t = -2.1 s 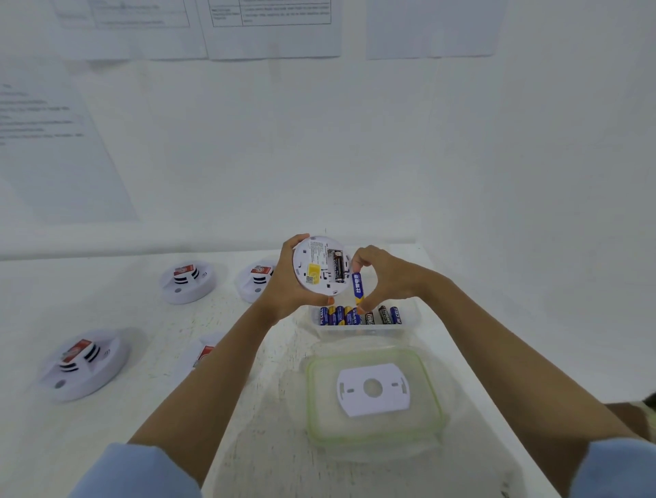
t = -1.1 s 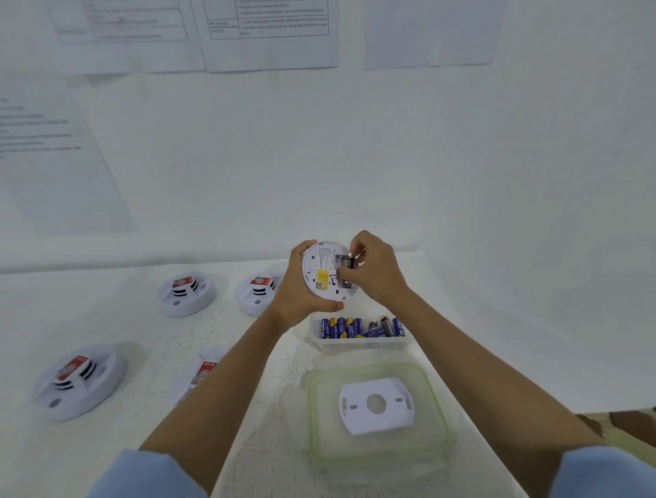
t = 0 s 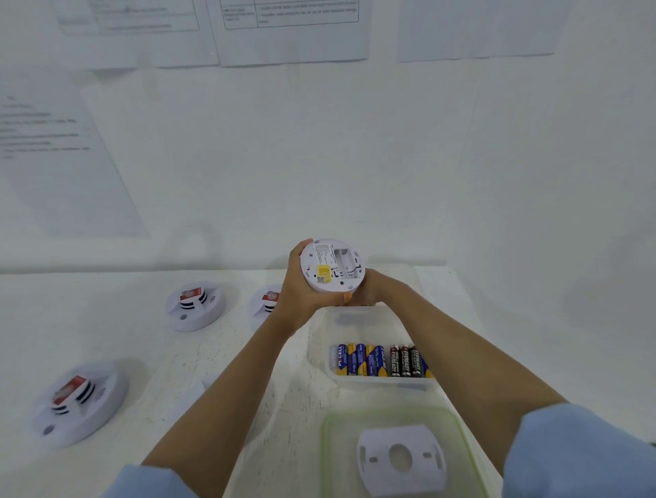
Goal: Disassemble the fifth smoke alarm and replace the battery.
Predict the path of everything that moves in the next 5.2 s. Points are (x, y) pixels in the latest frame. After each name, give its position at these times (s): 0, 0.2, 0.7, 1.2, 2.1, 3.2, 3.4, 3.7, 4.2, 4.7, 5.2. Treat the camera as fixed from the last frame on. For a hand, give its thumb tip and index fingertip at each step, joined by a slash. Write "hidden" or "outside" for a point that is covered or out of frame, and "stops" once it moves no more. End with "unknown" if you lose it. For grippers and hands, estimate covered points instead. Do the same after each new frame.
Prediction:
white round smoke alarm: (332, 267) (332, 265) (335, 272) (330, 275) (321, 262) (333, 270) (333, 270) (337, 292) (336, 374) (321, 417) (332, 377)
black battery: hidden hidden (357, 255) (342, 274) (329, 259) (342, 268) (344, 267) (349, 290) (348, 373) (337, 415) (346, 375)
black battery: hidden hidden hidden hidden hidden (353, 263) (355, 266) (360, 288) (361, 374) (350, 416) (359, 374)
white plastic alarm cover plate: (401, 459) (401, 459) (401, 459) (401, 459) (401, 459) (401, 459) (401, 459) (401, 459) (401, 459) (395, 456) (397, 368)
left hand: (346, 298)/(317, 247) (351, 296)/(316, 246) (347, 306)/(320, 250) (344, 313)/(318, 254) (333, 302)/(308, 244) (347, 315)/(320, 248) (354, 318)/(319, 246) (355, 338)/(323, 264) (351, 444)/(318, 337) (338, 494)/(305, 374) (345, 455)/(320, 336)
right hand: (335, 304)/(331, 287) (348, 305)/(342, 294) (358, 259)/(360, 241) (351, 286)/(340, 271) (337, 302)/(339, 301) (343, 258)/(348, 243) (349, 257)/(349, 244) (356, 277)/(349, 278) (395, 393)/(388, 353) (404, 495)/(387, 416) (401, 404)/(394, 339)

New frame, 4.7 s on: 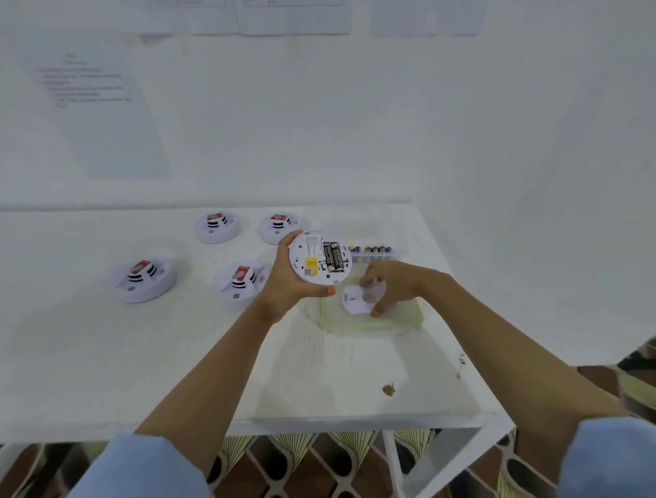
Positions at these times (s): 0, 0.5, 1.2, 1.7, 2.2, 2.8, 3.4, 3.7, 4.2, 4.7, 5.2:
white round smoke alarm: (320, 258) (326, 240) (335, 222) (337, 214) (335, 214) (301, 205) (191, 197) (173, 210) (142, 221) stops
black battery: (329, 257) (334, 238) hidden hidden hidden hidden hidden hidden hidden hidden hidden
black battery: (337, 257) (342, 238) hidden hidden hidden hidden hidden hidden hidden hidden hidden
white plastic alarm cover plate: (366, 298) (365, 227) (337, 217) (339, 211) (337, 212) (307, 203) hidden hidden hidden hidden hidden
left hand: (330, 296)/(309, 237) (334, 278)/(317, 220) (348, 254)/(326, 203) (349, 247)/(331, 196) (349, 246)/(328, 197) (323, 233)/(301, 184) (197, 203)/(175, 169) (159, 212)/(162, 198) (136, 235)/(135, 206) (137, 229)/(139, 204) (136, 228)/(136, 203)
right hand: (370, 314)/(361, 281) (368, 246)/(364, 215) (338, 234)/(325, 202) (342, 228)/(326, 197) (338, 227)/(327, 198) (296, 212)/(295, 187) (210, 188)/(208, 173) (185, 205)/(186, 194) (133, 232)/(153, 211) (144, 235)/(164, 211) (146, 236)/(167, 211)

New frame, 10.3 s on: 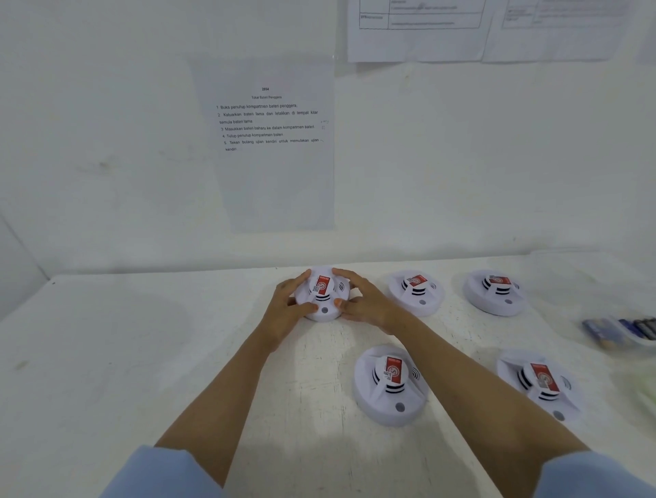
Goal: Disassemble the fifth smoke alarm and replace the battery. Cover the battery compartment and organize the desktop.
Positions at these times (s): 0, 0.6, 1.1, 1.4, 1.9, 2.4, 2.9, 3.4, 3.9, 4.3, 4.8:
white round smoke alarm: (322, 293) (324, 299) (324, 301) (332, 303) stops
clear container lid with green rim: (649, 394) (649, 394) (649, 394) (649, 394) (649, 394) (649, 394) (649, 394) (649, 394) (649, 394) (645, 394) outside
left hand: (318, 304)/(309, 273) (319, 306)/(316, 278) (317, 306)/(322, 284) (312, 283)/(314, 269) (351, 280)/(347, 267) (438, 296)/(425, 281) (544, 327)/(533, 301) (649, 402)/(653, 370) (624, 406)/(644, 395) (634, 411)/(645, 395) outside
right hand: (333, 302)/(331, 274) (336, 307)/(335, 280) (334, 308)/(335, 285) (344, 294)/(335, 295) (377, 289)/(371, 271) (465, 303)/(452, 286) (581, 320)/(553, 305) outside outside outside outside

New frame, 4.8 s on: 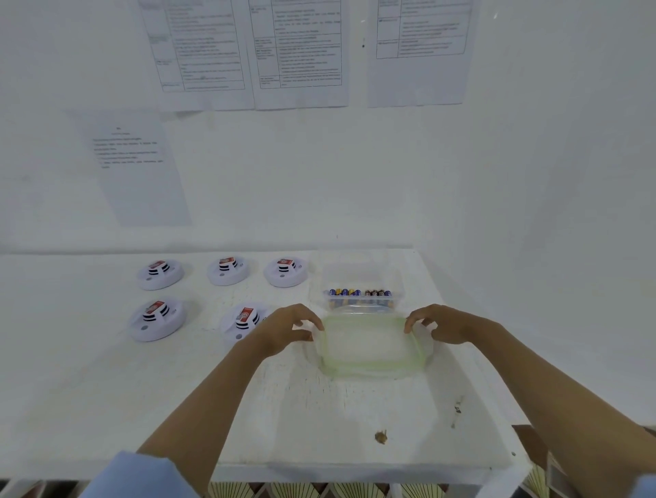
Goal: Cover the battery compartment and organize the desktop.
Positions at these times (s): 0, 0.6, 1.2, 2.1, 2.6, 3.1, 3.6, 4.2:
clear container lid with green rim: (369, 342) (373, 296) (355, 242) stops
left hand: (315, 336)/(325, 329) (315, 291)/(318, 296) (313, 239)/(318, 232) (327, 244)/(321, 236) stops
right hand: (444, 329)/(407, 337) (426, 314)/(423, 317) (391, 236)/(388, 230) (381, 242)/(381, 237) stops

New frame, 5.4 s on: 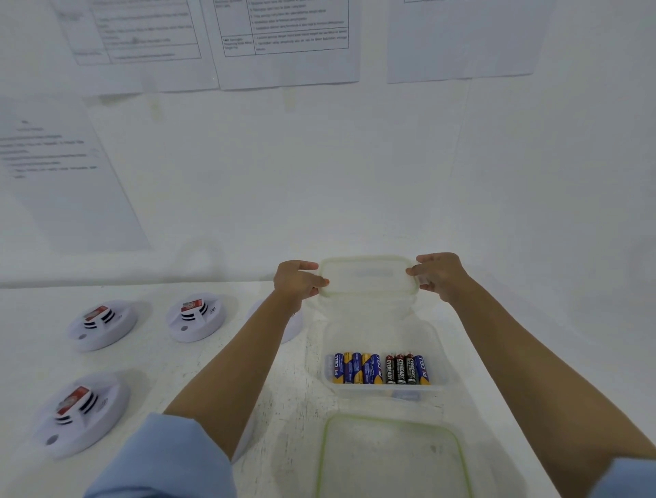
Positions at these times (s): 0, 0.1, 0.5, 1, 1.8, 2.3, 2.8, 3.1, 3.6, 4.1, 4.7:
clear container lid with green rim: (368, 276) (366, 282) (365, 282) (366, 283) (364, 283) (364, 282) (358, 281) stops
left hand: (328, 284)/(317, 271) (327, 290)/(317, 277) (326, 292)/(317, 279) (325, 290)/(314, 277) (325, 291)/(313, 280) (326, 292)/(314, 277) (358, 313)/(353, 272) (358, 311)/(355, 270) (357, 309)/(354, 271) (359, 315)/(355, 272) (353, 326)/(354, 296)
right hand: (405, 275)/(413, 260) (404, 282)/(411, 268) (403, 286)/(410, 271) (404, 281)/(410, 273) (404, 281)/(409, 264) (403, 280)/(406, 261) (363, 266)/(357, 254) (357, 269)/(356, 257) (357, 268)/(355, 259) (360, 265)/(356, 250) (372, 310)/(358, 289)

